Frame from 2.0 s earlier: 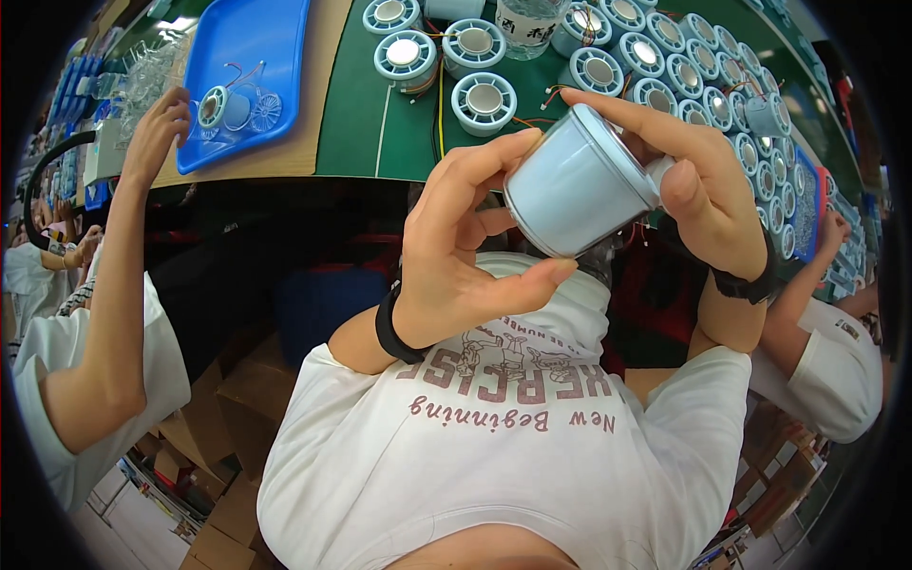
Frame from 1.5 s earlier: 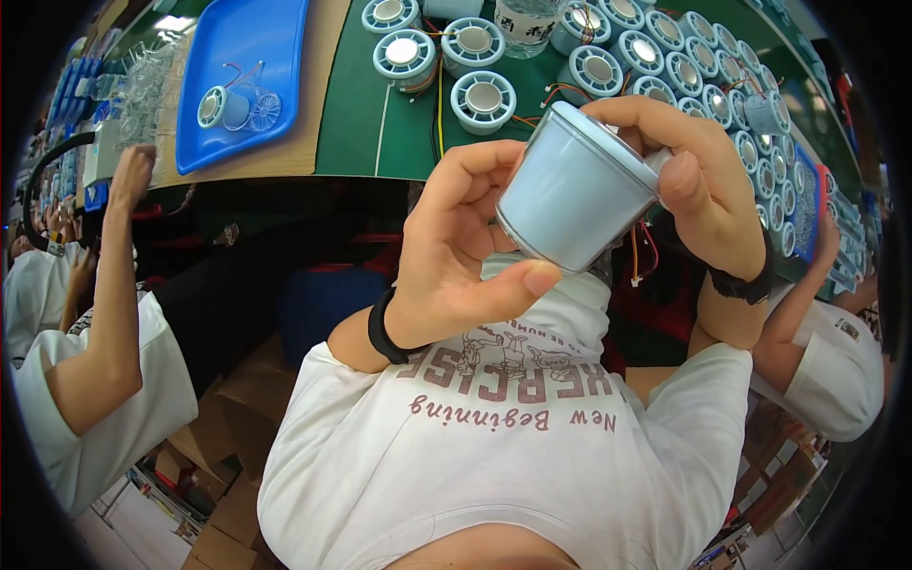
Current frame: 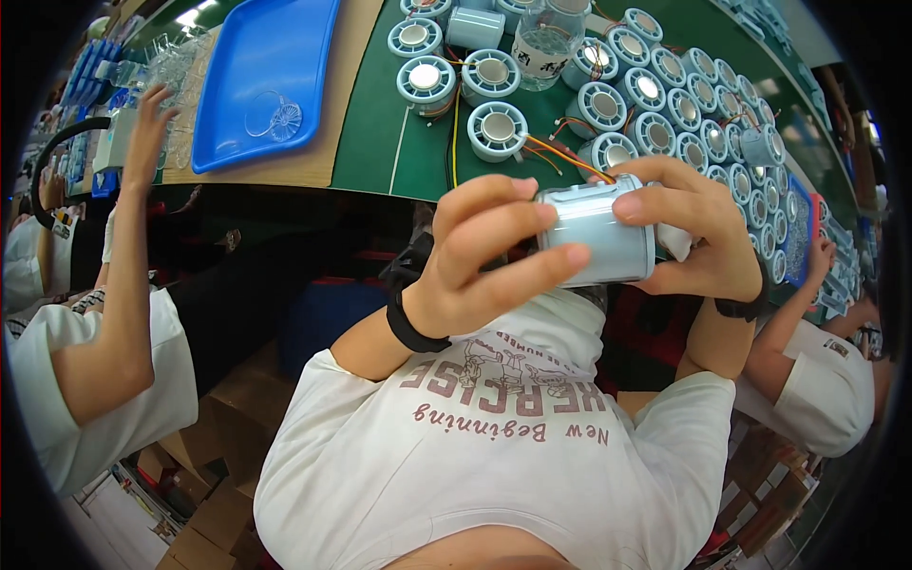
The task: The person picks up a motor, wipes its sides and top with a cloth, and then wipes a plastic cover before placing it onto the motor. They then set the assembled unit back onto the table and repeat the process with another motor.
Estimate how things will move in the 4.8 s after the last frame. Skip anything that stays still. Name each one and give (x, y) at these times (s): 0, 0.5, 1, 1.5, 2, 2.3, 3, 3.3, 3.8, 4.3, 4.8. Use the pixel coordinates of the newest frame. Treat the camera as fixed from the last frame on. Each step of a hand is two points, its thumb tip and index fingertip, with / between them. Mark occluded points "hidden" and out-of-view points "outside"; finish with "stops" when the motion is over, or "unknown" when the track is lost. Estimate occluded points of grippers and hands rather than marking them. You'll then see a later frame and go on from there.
light blue motor with clear cover: (596, 232) (745, 136) (732, 134) stops
light blue motor with clear cover: (426, 84) (426, 84) (426, 84) (384, 127) (510, 242) (556, 293) (539, 292) (541, 292) (569, 276) (642, 229) (753, 189)
white cloth: (673, 241) (689, 228) (702, 218) (713, 210) (583, 257) (629, 275) (602, 263) (618, 259) (643, 251) (667, 243) (722, 226)
left hand: (553, 247)/(578, 240) (438, 116)/(391, 70) (444, 106)/(400, 78) (375, 119)/(361, 114) (513, 257)/(482, 169) (530, 326)/(515, 181) (555, 346)/(448, 140) (564, 369)/(378, 130) (569, 343)/(466, 86) (578, 293)/(630, 238) (488, 182)/(451, 114)
right hand: (638, 272)/(610, 198) (745, 151)/(756, 114) (736, 146)/(752, 122) (684, 190)/(690, 144) (531, 268)/(533, 182) (549, 299)/(587, 191) (544, 286)/(553, 194) (533, 284)/(544, 193) (551, 271)/(569, 159) (609, 262)/(621, 152) (734, 186)/(762, 177)

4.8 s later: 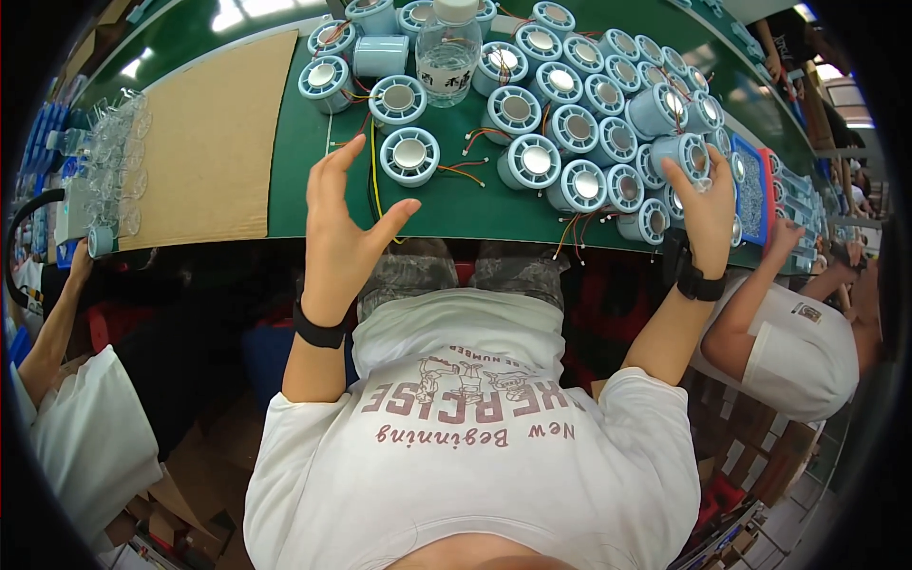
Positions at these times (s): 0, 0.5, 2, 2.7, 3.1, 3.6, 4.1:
light blue motor: (409, 157) (396, 161) (426, 220) (437, 219) (410, 224) (399, 210) (428, 204)
white cloth: (656, 202) (691, 188) (592, 189) (508, 219) (466, 189) (480, 200) (482, 238)
left hand: (409, 204)/(363, 144) (417, 180)/(375, 141) (449, 276)/(414, 153) (467, 272)/(412, 195) (451, 268)/(389, 202) (360, 213)/(391, 154) (382, 214)/(436, 183)
right hand: (668, 161)/(700, 146) (661, 170)/(703, 146) (560, 238)/(598, 124) (513, 214)/(507, 195) (507, 174)/(501, 148) (492, 215)/(484, 172) (508, 229)/(495, 206)

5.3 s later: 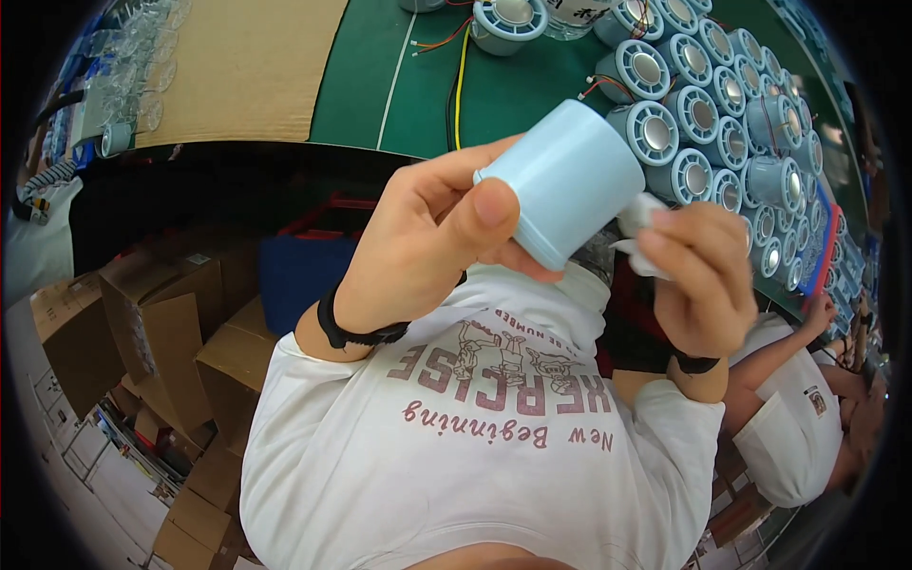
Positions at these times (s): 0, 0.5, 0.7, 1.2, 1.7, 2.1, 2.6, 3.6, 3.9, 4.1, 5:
light blue motor: (561, 182) (575, 184) (596, 200) (629, 340) (623, 492) (602, 485) hidden hidden hidden hidden hidden
light blue motor: (507, 23) (507, 23) (507, 23) (507, 23) (507, 23) (507, 23) (507, 23) (464, 18) (566, 169) (620, 190) (658, 224)
clear plastic cover: hidden hidden hidden hidden hidden hidden hidden hidden (568, 190) (618, 204) (657, 236)
white cloth: (641, 234) (632, 200) (681, 253) hidden hidden hidden hidden (720, 248) (650, 223) (693, 218) (737, 236)
left hand: (504, 176)/(557, 138) (520, 201)/(569, 146) (567, 244)/(586, 160) (584, 380)/(649, 306) (634, 410)/(669, 346) (639, 394)/(671, 342) (634, 345)/(676, 307) (483, 51)/outside (583, 185)/(545, 65) (600, 294)/(584, 80) (590, 259)/(647, 127)
right hand: (634, 256)/(633, 221) (644, 225)/(633, 208) (682, 245)/(683, 226) (610, 350)/(651, 341) (630, 485)/(627, 504) (612, 483)/(603, 504) (696, 411)/(708, 413) (677, 230)/(700, 176) (590, 224)/(631, 129) (601, 232)/(652, 119) (585, 303)/(750, 141)

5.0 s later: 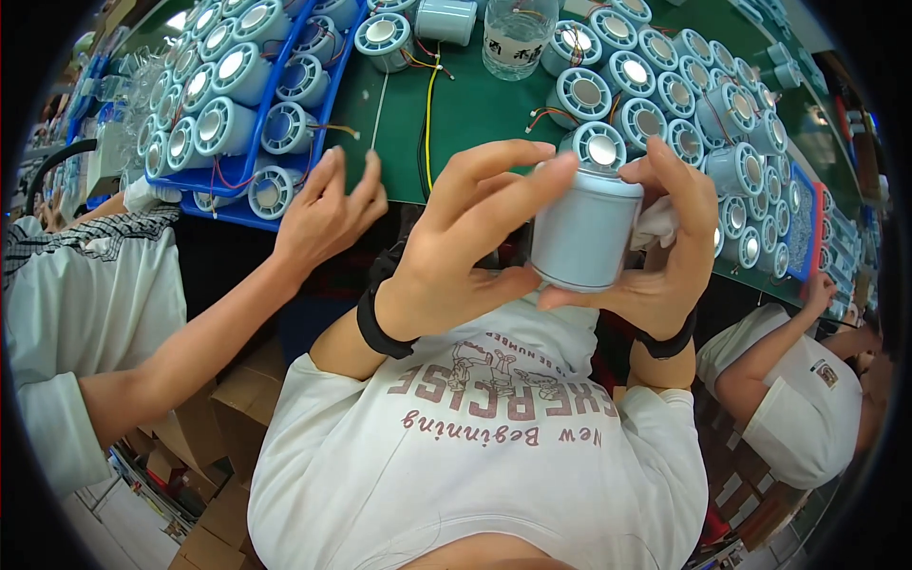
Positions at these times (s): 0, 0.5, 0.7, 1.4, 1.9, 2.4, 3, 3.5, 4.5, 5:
light blue motor: (584, 228) (557, 221) (560, 221) (550, 215) (463, 207) (469, 199) (481, 167) (484, 169) (512, 229) (523, 241)
clear plastic cover: (583, 238) (557, 234) (556, 234) (547, 227) (464, 218) (468, 209) hidden hidden hidden (497, 260)
white cloth: (654, 225) (681, 231) (596, 260) (628, 247) (553, 227) (509, 204) (505, 176) (500, 180) (561, 234) (567, 227)
left hand: (541, 266)/(554, 153) (530, 262)/(520, 151) (523, 257)/(525, 157) (536, 258)/(506, 145) (450, 188)/(472, 161) (456, 176)/(483, 159) (468, 139)/(499, 128) (459, 137)/(490, 117) (532, 271)/(501, 187) (538, 286)/(497, 182)
right hand: (537, 302)/(645, 142) (621, 271)/(707, 190) (588, 265)/(616, 229) (615, 262)/(613, 223) (558, 258)/(555, 226) (513, 218)/(505, 194) (496, 192)/(512, 150) (476, 185)/(485, 140) (524, 266)/(519, 178) (516, 277)/(532, 185)

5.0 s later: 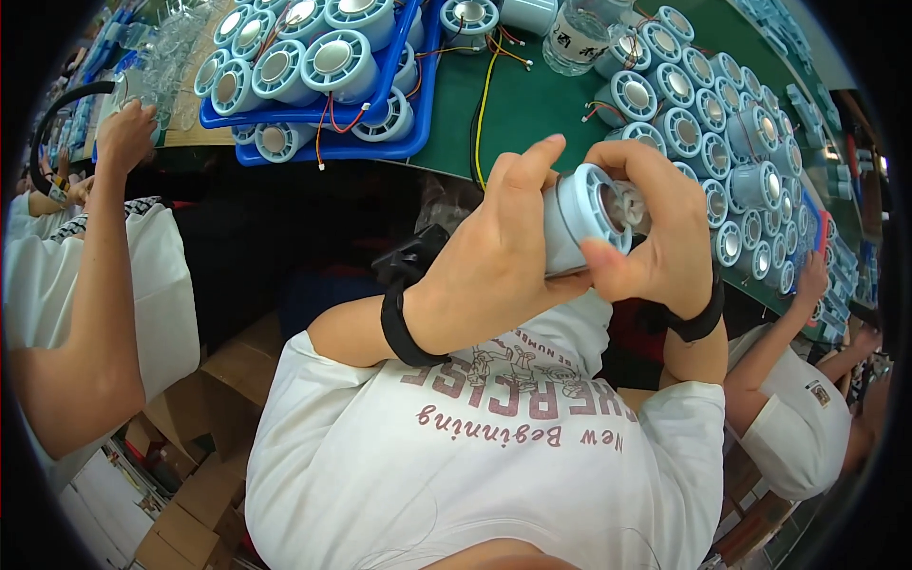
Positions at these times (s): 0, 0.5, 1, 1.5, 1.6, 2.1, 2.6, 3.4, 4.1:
light blue motor: (581, 219) (646, 218) (585, 137) (618, 185) (639, 192) (641, 190) (606, 236) (588, 221) (602, 222)
clear plastic cover: (561, 232) (504, 220) (456, 169) (493, 154) (523, 138) (534, 99) stops
white cloth: (628, 208) (633, 174) (635, 146) (672, 152) (689, 154) (663, 163) (637, 171) (595, 239) (642, 265)
left hand: (586, 268)/(569, 155) (517, 278)/(522, 174) (513, 227)/(432, 103) (521, 188)/(487, 95) (532, 170)/(507, 89) (548, 184)/(517, 70) (556, 322)/(590, 162) (572, 305)/(565, 162) (577, 296)/(575, 155)
right hand: (575, 253)/(597, 166) (678, 271)/(659, 146) (603, 182)/(603, 97) (676, 213)/(622, 108) (701, 218)/(629, 115) (700, 189)/(613, 124) (694, 201)/(606, 124) (595, 304)/(589, 258) (648, 287)/(642, 236)

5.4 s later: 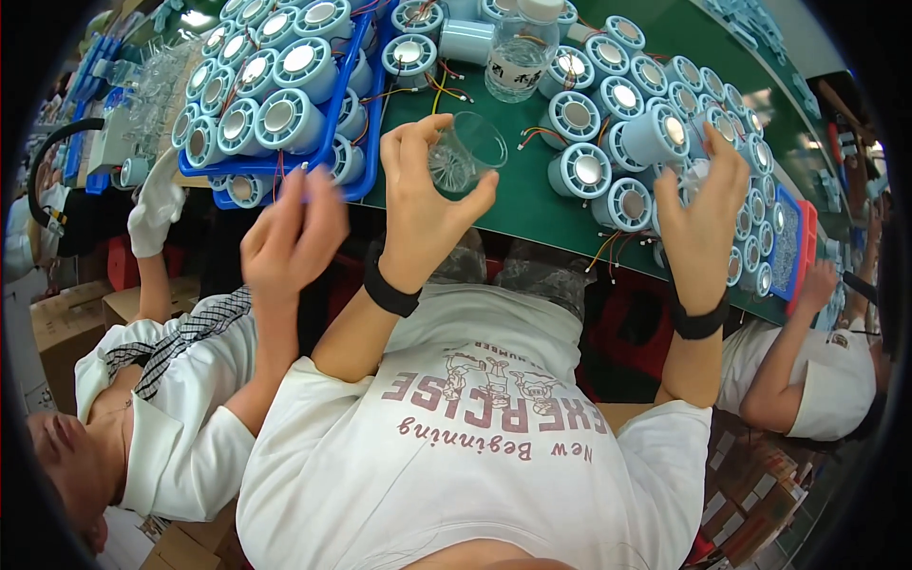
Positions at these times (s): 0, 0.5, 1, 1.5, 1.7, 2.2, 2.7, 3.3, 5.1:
clear plastic cover: (465, 154) (568, 255) (592, 277) (569, 228) (546, 228) (351, 113) (267, 107) (235, 111) (283, 99)
white cloth: (694, 180) (600, 251) (614, 285) (615, 225) (676, 222) hidden hidden hidden (643, 210)
light blue motor with clear cover: hidden hidden hidden hidden hidden hidden hidden (654, 37) (572, 240)
left hand: (488, 180)/(445, 115) (562, 323)/(532, 188) (569, 334)/(557, 212) (562, 313)/(525, 155) (558, 295)/(507, 158) (409, 150)/(291, 97) (316, 107)/(231, 107) (306, 99)/(197, 101) (555, 308)/(534, 197)
right hand: (664, 158)/(706, 130) (608, 250)/(626, 230) (635, 260)/(623, 217) (626, 219)/(615, 179) (685, 187)/(668, 159) (739, 96)/(717, 70) (695, 16)/outside (651, 42)/(649, 20) (612, 271)/(563, 181)

